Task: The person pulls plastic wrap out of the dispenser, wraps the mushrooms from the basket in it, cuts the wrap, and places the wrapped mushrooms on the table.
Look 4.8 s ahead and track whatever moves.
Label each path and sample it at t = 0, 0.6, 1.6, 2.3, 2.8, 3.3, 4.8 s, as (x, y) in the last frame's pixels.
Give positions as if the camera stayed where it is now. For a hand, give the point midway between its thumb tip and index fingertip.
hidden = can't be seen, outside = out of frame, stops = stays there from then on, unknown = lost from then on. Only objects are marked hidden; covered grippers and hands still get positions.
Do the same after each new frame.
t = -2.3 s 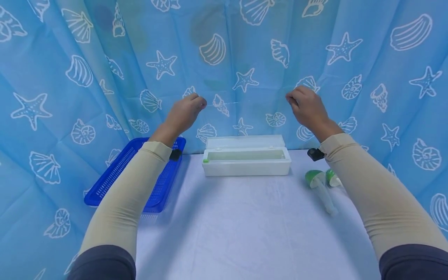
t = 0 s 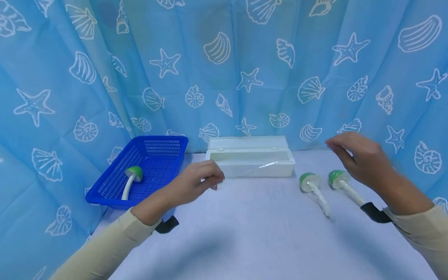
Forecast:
clear plastic wrap sheet: (265, 163) (254, 210) (251, 207) stops
left hand: (225, 179) (219, 246) (214, 246) (221, 200) (211, 162) (215, 161) (150, 156)
right hand: (325, 146) (301, 237) (296, 255) (295, 192) (291, 159) (288, 156) (289, 151)

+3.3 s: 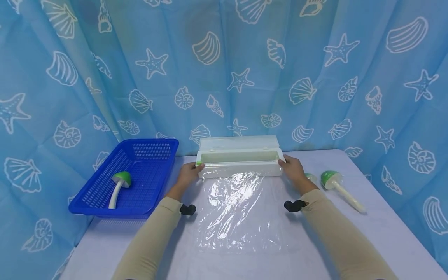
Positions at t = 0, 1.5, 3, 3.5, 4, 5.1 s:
green-capped toy mushroom: (119, 185) (119, 185) (123, 175) (137, 158) (176, 155) (239, 196)
left hand: (207, 164) (139, 161) (127, 181) (143, 162) (179, 158) (236, 194)

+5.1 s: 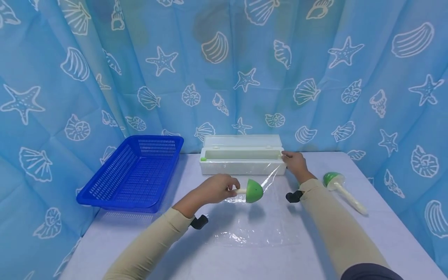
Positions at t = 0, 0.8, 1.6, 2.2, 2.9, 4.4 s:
green-capped toy mushroom: (244, 191) (255, 211) (256, 215) (253, 216) (253, 216) (253, 203)
clear plastic wrap sheet: (246, 208) (246, 208) (246, 208) (246, 208) (249, 206) (246, 192)
left hand: (241, 190) (250, 210) (251, 211) (225, 218) (212, 239) (216, 201)
right hand: (284, 153) (285, 153) (284, 152) (282, 172) (292, 243) (279, 198)

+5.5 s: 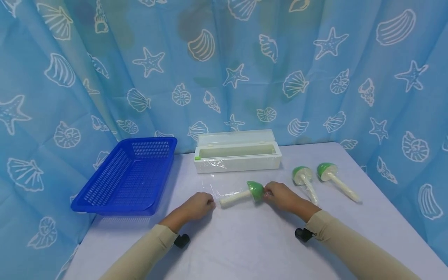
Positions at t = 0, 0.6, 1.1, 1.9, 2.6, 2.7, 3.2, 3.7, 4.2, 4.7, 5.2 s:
green-capped toy mushroom: (246, 194) (244, 190) (243, 189) (241, 181) (240, 178) (239, 177) (242, 175) (240, 175) (229, 179) stops
clear plastic wrap sheet: (240, 185) (239, 181) (239, 181) (238, 178) (237, 175) (237, 175) (239, 172) (238, 174) (225, 175) stops
left hand: (218, 203) (216, 194) (215, 196) (215, 181) (213, 178) (214, 178) (216, 181) (215, 181) (209, 177) (210, 154) (209, 160)
right hand: (266, 194) (269, 188) (263, 194) (265, 175) (268, 167) (267, 167) (265, 172) (262, 170) (268, 162) (237, 150) (207, 156)

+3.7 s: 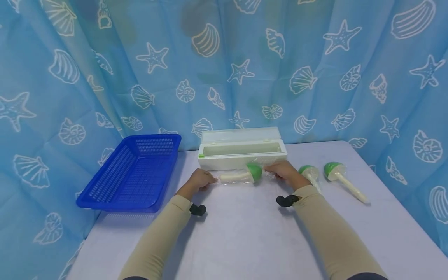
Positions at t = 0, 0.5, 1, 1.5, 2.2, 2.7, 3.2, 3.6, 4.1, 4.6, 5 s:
green-capped toy mushroom: (244, 176) (232, 180) (232, 180) (232, 180) (232, 180) (232, 180) (232, 180) (232, 180) (232, 180) (241, 182) (239, 174)
clear plastic wrap sheet: (242, 174) (228, 176) (228, 176) (228, 176) (228, 176) (228, 176) (228, 176) (228, 176) (237, 178) (236, 179) (234, 175)
left hand: (219, 180) (213, 175) (214, 152) (213, 158) (211, 158) (213, 158) (213, 158) (214, 156) (216, 160) (216, 160) (228, 174)
right hand: (267, 168) (273, 161) (241, 149) (211, 154) (210, 153) (230, 151) unknown

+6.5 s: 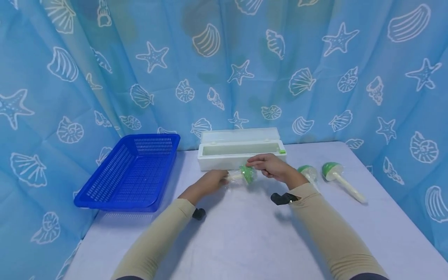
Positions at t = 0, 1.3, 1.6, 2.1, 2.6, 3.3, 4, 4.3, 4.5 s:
green-capped toy mushroom: (242, 176) (250, 176) (251, 172) (248, 173) (252, 177) (252, 174) (250, 180) stops
clear plastic wrap sheet: (241, 176) (250, 176) (251, 172) (248, 173) (252, 177) (253, 174) (250, 180) stops
left hand: (233, 179) (246, 177) (246, 178) (244, 179) (248, 186) (238, 188) (247, 192) stops
right hand: (253, 160) (251, 152) (252, 157) (247, 157) (246, 162) (249, 157) (240, 165) (242, 157) (241, 158)

